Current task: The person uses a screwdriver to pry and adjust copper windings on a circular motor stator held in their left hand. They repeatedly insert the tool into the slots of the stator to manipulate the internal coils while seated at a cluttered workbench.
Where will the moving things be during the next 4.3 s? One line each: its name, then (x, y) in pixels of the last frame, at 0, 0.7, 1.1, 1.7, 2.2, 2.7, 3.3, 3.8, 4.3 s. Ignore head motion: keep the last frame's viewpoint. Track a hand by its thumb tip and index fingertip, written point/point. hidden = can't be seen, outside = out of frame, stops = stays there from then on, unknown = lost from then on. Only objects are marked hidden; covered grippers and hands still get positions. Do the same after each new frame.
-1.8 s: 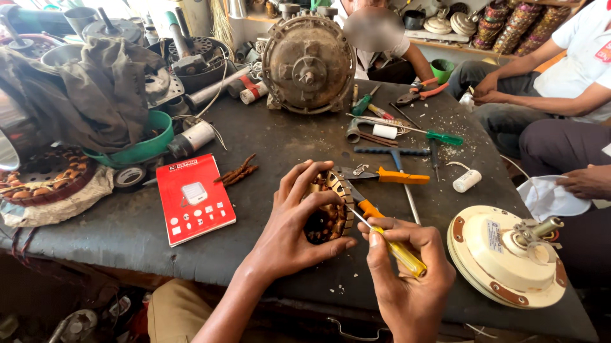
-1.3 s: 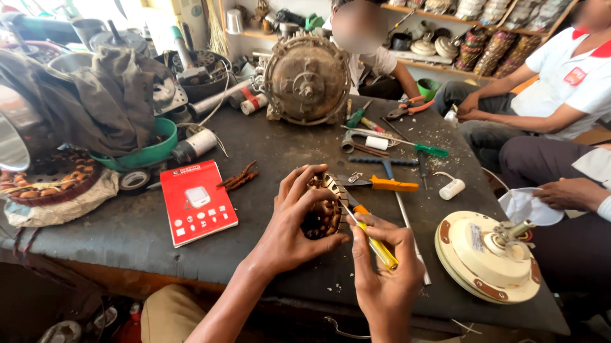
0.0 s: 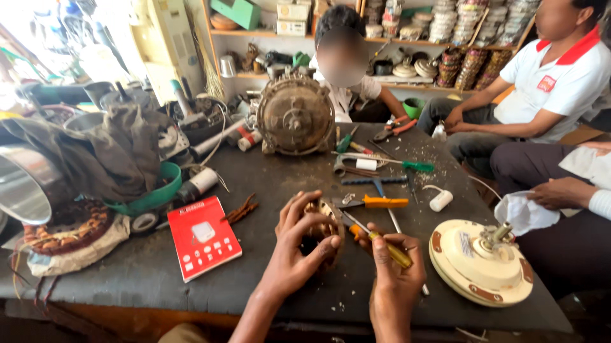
yellow-handled screwdriver: (382, 244) (384, 248) (378, 255) (374, 255) (365, 257) (376, 261) (375, 261) (376, 263) (371, 266)
left hand: (340, 243)/(332, 223) (324, 234)/(321, 229) (343, 255)/(327, 225) (344, 256)/(330, 226) (344, 257)/(331, 229) (344, 256)/(332, 229) (345, 256)/(332, 228) (346, 259)/(335, 231) (346, 260)/(336, 233)
right hand: (380, 239)/(386, 235) (372, 250)/(385, 242) (362, 253)/(376, 246) (355, 253)/(371, 248) (352, 253)/(363, 252) (361, 258)/(374, 257) (360, 257)/(372, 256) (361, 258)/(374, 259) (356, 266)/(370, 261)

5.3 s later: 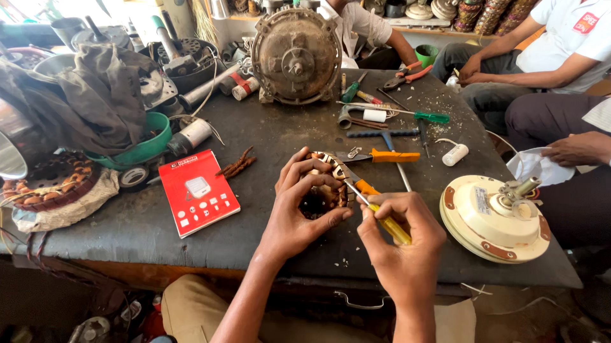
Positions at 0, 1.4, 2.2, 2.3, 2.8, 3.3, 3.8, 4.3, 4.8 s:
yellow-handled screwdriver: (383, 216) (409, 230) (399, 210) (397, 209) (383, 199) (368, 204) stops
left hand: (350, 217)/(338, 186) (347, 215)/(336, 185) (333, 192)/(331, 183) (329, 187)/(327, 180) (323, 185)/(323, 179) (323, 198)/(321, 190) (324, 198)/(312, 178) (325, 210)/(322, 199) (329, 171)/(321, 166)
right hand: (365, 213)/(379, 213) (390, 230)/(402, 222) (388, 214)/(402, 197) (388, 213)/(400, 197) (365, 195)/(364, 179) (348, 199)/(350, 174) stops

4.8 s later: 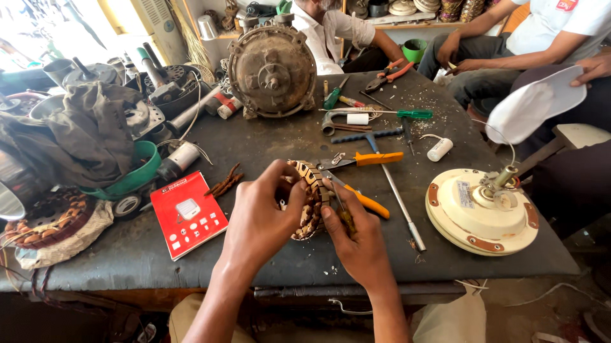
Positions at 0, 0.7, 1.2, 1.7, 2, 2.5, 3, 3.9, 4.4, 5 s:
copper-wound motor stator: (304, 198) (295, 193) (294, 193) (295, 193) (294, 192) (297, 193) (297, 200) (313, 206) (314, 211) (315, 218)
yellow-handled screwdriver: (345, 214) (340, 217) (341, 218) (340, 217) (340, 216) (341, 218) (353, 216) (359, 220) (368, 222) (368, 237)
left hand: (302, 185)/(296, 181) (289, 194)/(294, 191) (288, 190)/(285, 182) (279, 171)/(280, 173) (268, 191)/(256, 174) (284, 189)/(292, 173) (292, 206)/(292, 222) (338, 245)/(316, 175) (332, 243)/(324, 185) (332, 250)/(326, 191)
right hand: (324, 210)/(329, 183) (317, 216)/(321, 183) (318, 217)/(322, 183) (319, 217)/(322, 183) (320, 217)/(322, 182) (322, 216)/(324, 185) (318, 216)/(331, 201) (340, 218)/(336, 202) (341, 223)/(342, 217) (344, 228)/(347, 209)

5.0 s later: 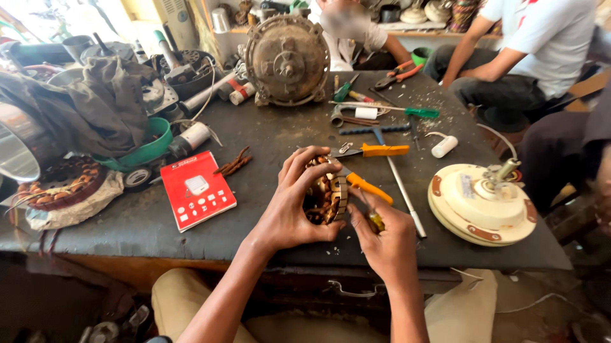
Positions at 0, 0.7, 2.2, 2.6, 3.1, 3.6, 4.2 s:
yellow-handled screwdriver: (373, 216) (359, 220) (370, 216) (374, 216) (358, 212) (345, 214) (335, 223)
right hand: (351, 207)/(355, 188) (344, 206)/(348, 198) (353, 202)/(358, 197) (353, 203)/(357, 195) (344, 198)/(351, 190) (333, 201)/(338, 194) (326, 210)/(330, 201)

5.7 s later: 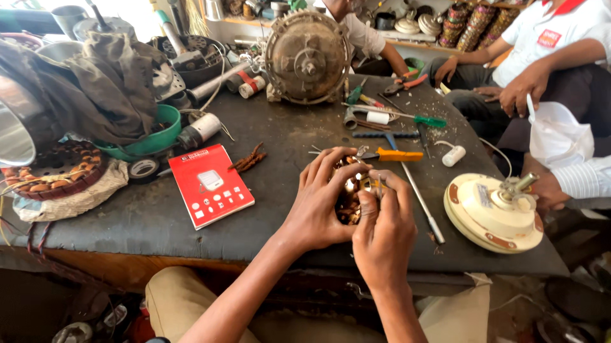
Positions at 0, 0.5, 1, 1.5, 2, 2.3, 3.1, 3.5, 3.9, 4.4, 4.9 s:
yellow-handled screwdriver: (375, 188) (390, 203) (404, 217) (393, 210) (387, 203) stops
left hand: (367, 217)/(363, 165) (365, 220)/(366, 164) (370, 228)/(359, 172) (366, 218)/(357, 189) (367, 204)/(354, 190) (362, 201)/(356, 183) (369, 202)/(365, 187) (370, 207)/(369, 193) (368, 205)/(367, 188) (367, 204)/(368, 191) (361, 193)/(359, 185)
right hand: (364, 188)/(371, 182) (355, 208)/(367, 203) (384, 205)/(378, 184) (377, 205)/(368, 188) (373, 196)/(369, 172) (373, 197)/(378, 166) (373, 198)/(381, 169) (376, 194)/(382, 171) (377, 194)/(382, 171) (378, 193)/(380, 171) (376, 196)/(377, 171)

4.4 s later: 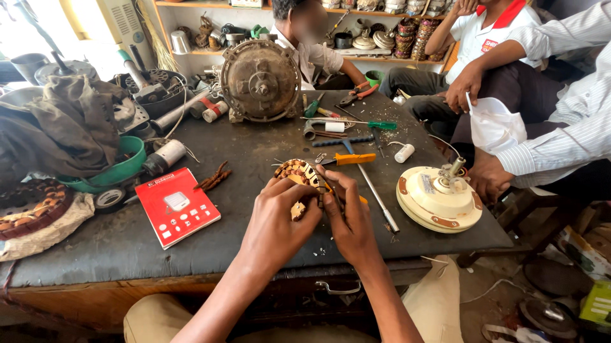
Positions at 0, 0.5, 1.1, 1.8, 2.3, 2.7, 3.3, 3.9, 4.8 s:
left hand: (313, 204)/(315, 192) (308, 195)/(307, 188) (316, 214)/(313, 194) (310, 209)/(308, 196) (307, 208)/(306, 192) (302, 205)/(307, 193) (305, 204)/(309, 192) (309, 203)/(306, 190) (318, 196)/(311, 178)

